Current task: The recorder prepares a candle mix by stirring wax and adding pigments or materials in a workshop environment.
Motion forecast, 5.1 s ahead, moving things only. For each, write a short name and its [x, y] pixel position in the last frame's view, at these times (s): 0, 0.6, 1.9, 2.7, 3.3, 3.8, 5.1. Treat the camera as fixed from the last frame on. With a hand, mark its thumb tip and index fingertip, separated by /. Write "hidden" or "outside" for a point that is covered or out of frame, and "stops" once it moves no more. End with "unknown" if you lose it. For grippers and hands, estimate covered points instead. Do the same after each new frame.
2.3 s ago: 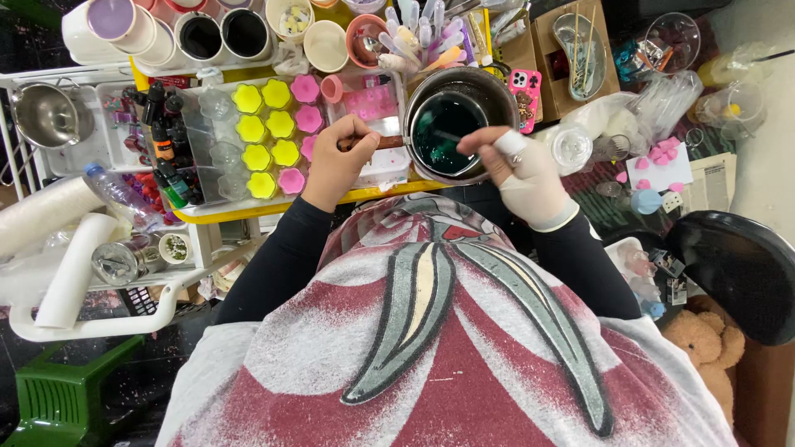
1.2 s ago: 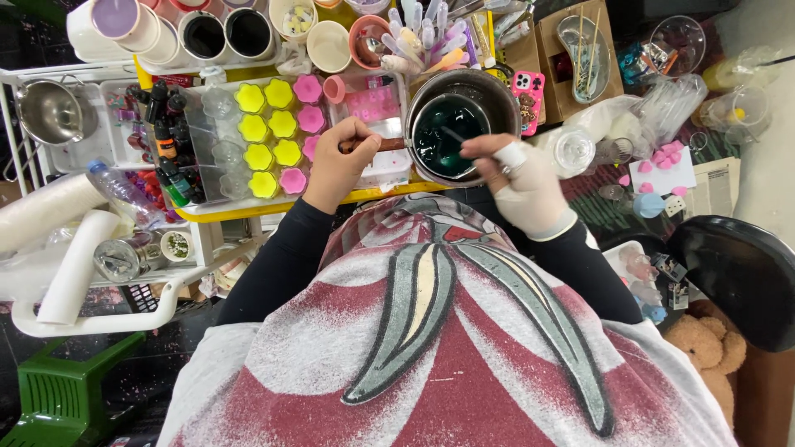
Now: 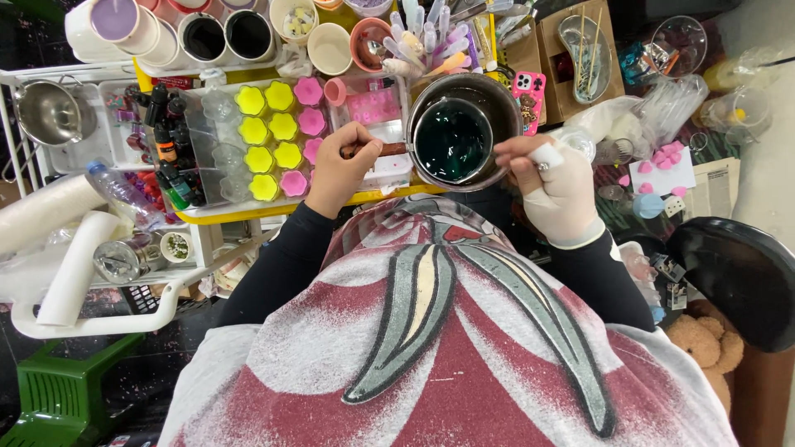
small steel saucepan with wooden handle: [452, 140] [452, 139] [448, 121] stops
left hand: [378, 144]/[371, 150] [377, 143]/[371, 149] [370, 125]/[361, 120] [461, 61]/[469, 43] [454, 17]/[453, 0] [437, 42]/[443, 27] outside
right hand: [512, 156]/[502, 149] [496, 168]/[484, 164] [519, 139]/[519, 146] [494, 162]/[526, 124] [496, 152]/[523, 123] [499, 146]/[518, 127] [511, 146]/[511, 145]

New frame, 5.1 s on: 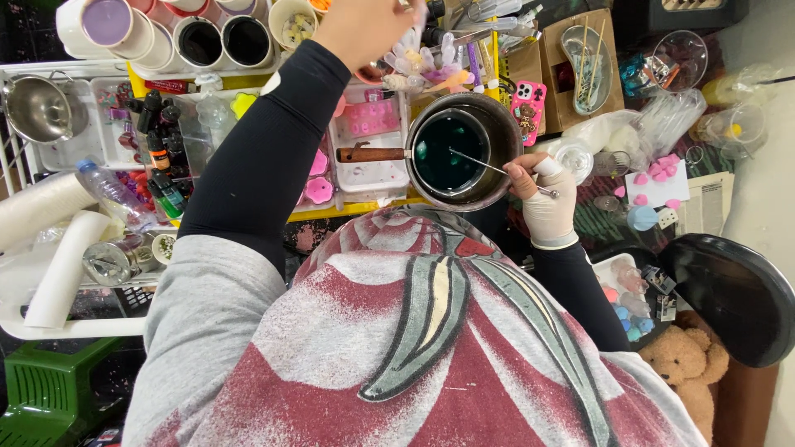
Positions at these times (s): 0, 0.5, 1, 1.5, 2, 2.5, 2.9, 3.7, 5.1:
thin metal stirring rod: [502, 171] [503, 171] [505, 172] [505, 169] [502, 149] [491, 146] [493, 148] [489, 156] [471, 152]
translucent plastic pipette: hidden [409, 29] [411, 22] [368, 102] [362, 144] [361, 159] [366, 159] [390, 154] [450, 142]
left hand: [411, 18]/[416, 11] [401, 25]/[416, 16] [367, 4]/[368, 1] [342, 23]/[365, 22] [349, 75]/[360, 54] [322, 106]/[325, 89] [326, 108]/[329, 91] [338, 111]/[340, 97] [366, 136]/[365, 127]
right hand: [512, 169]/[512, 168] [513, 169]/[512, 167] [518, 167]/[514, 169] [515, 166]/[513, 167] [528, 143]/[536, 140] [538, 136]/[539, 128] [541, 138]/[549, 117] [510, 174]/[552, 127] [484, 175]/[503, 138]

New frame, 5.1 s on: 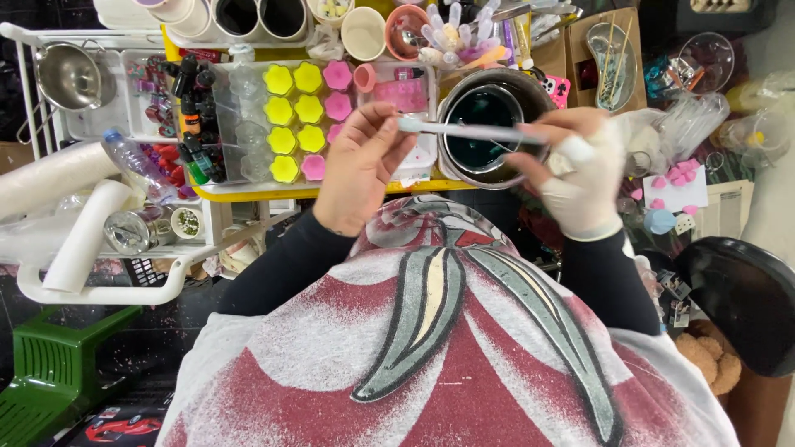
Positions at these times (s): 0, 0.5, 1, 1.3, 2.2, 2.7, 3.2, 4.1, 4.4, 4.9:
translucent plastic pipette: [472, 132] [506, 72] [501, 114] [490, 121] [414, 111] [413, 119] [410, 181] [438, 173] [416, 146] [400, 151]
crumpled white tissue: [325, 46] [325, 46] [332, 48] [332, 45] [391, 135] [444, 162] [428, 188] [296, 83] [407, 156] [387, 152]
left hand: [387, 122]/[386, 112] [394, 133]/[395, 121] [335, 63]/[321, 51] [319, 44]/[313, 43] [393, 122]/[399, 107] [428, 176]/[431, 98] [423, 185]/[404, 97] [329, 108]/[304, 59] [412, 157]/[398, 125] [410, 156]/[386, 110]
right hand: [504, 166]/[527, 129] [436, 136]/[438, 124] [510, 174]/[507, 172] [515, 174]/[509, 175] [450, 173]/[457, 156] [458, 176]/[454, 142] [471, 207]/[452, 193] [501, 198]/[490, 206] [471, 185]/[469, 183] [461, 191]/[463, 178]

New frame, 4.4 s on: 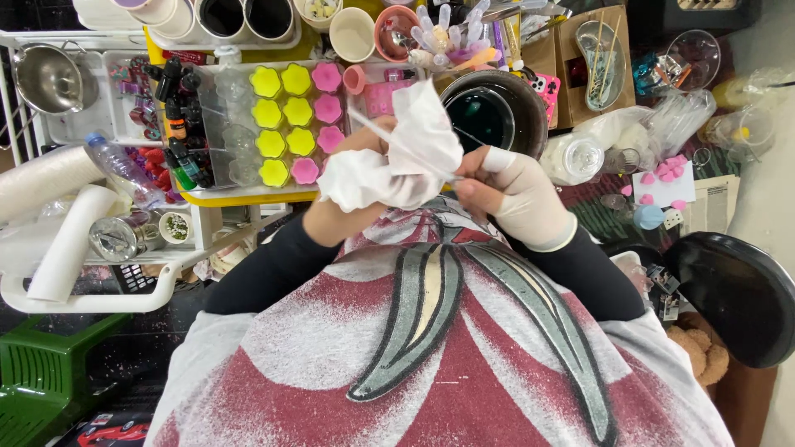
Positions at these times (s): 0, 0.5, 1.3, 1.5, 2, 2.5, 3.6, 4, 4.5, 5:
translucent plastic pipette: [406, 148] [390, 153] [406, 151] [394, 158] [406, 171] [420, 156] [658, 92] [560, 96] [531, 104] [532, 109]
crumpled white tissue: [395, 159] [375, 155] [375, 155] [374, 159] [338, 175] [349, 148] [284, 51] [275, 33] [281, 22] [306, 52]
left hand: [402, 159]/[387, 126] [400, 157]/[375, 112] [411, 167]/[411, 129] [420, 179]/[420, 123] [393, 169]/[389, 133] [376, 140]/[383, 117] [281, 63]/[277, 34] [262, 42]/[255, 26] [289, 34]/[276, 28] [291, 47]/[294, 46]
right hand: [462, 187]/[461, 184] [452, 193]/[454, 179] [468, 183]/[473, 183] [456, 183]/[456, 184] [459, 197]/[456, 182] [490, 183]/[485, 144] [632, 100]/[637, 102] [549, 103]/[567, 91] [519, 119]/[536, 111] [519, 126]/[532, 112]

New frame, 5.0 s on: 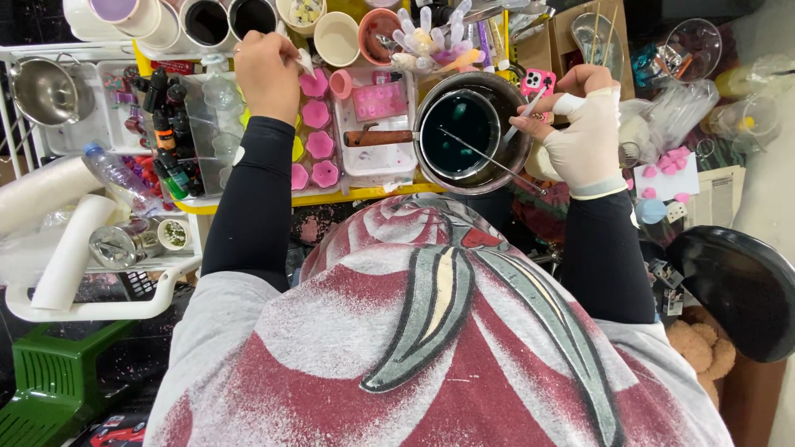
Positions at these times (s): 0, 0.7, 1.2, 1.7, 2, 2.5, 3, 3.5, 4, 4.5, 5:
thin metal stirring rod: [493, 161] [493, 161] [493, 161] [493, 161] [493, 161] [503, 174] [515, 167] [516, 162] stops
translucent plastic pipette: [528, 110] [523, 112] [509, 101] [505, 103] [483, 83] [471, 68] [465, 73] [473, 76] [487, 71] [486, 74] [493, 81]
crumpled white tissue: [302, 60] [309, 58] [318, 57] stops
left hand: [288, 55]/[290, 54] [296, 45]/[283, 32] [431, 86]/[440, 54] [506, 108]/[503, 98] [485, 79]/[479, 72] [471, 57]/[465, 49] [458, 70]/[458, 62] [476, 76]/[473, 70] [483, 55]/[475, 51] [475, 42]/[460, 44] [506, 66]/[496, 40]
right hand: [515, 129]/[528, 114] [509, 128]/[524, 118] [502, 125]/[510, 111] [500, 124]/[510, 99] [555, 161]/[568, 131] [523, 212]/[542, 163] [538, 188]/[537, 174] [540, 183]/[541, 175] [544, 182]/[542, 174] stops

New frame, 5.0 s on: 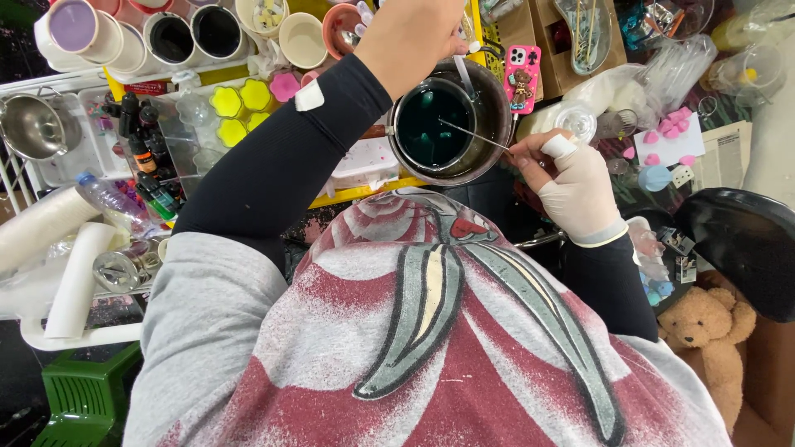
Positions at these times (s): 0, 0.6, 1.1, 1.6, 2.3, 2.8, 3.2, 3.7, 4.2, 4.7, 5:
small steel saucepan with wooden handle: [435, 125] [435, 125] [435, 125] [435, 125] [435, 125] [435, 125] [451, 142] [465, 138] [468, 131] stops
thin metal stirring rod: [492, 142] [489, 143] [500, 135] [504, 159] [503, 160] [504, 158] [506, 164] [506, 159] [487, 165] stops
translucent plastic pipette: [458, 62] [460, 63] [444, 54] [448, 53] [417, 70] [414, 73] [405, 81] [393, 95] [393, 92] [402, 96] [398, 98]
left hand: [470, 45]/[455, 20] [466, 46]/[452, 32] [435, 52]/[433, 35] [436, 45]/[440, 36] [403, 65]/[412, 62] [395, 70]/[411, 65] [391, 76]/[406, 74] [383, 96]/[392, 88] [380, 92]/[396, 91] [374, 89]/[395, 97] [391, 125]/[390, 110]
right hand: [522, 161]/[516, 150] [506, 156]/[504, 146] [505, 151]/[506, 149] [512, 182]/[515, 179] [513, 177]/[516, 177] [510, 179]/[518, 178] [515, 182]/[524, 182] [512, 179]/[515, 177] [495, 187]/[498, 183] [497, 185]/[499, 182] [502, 182]/[504, 180]

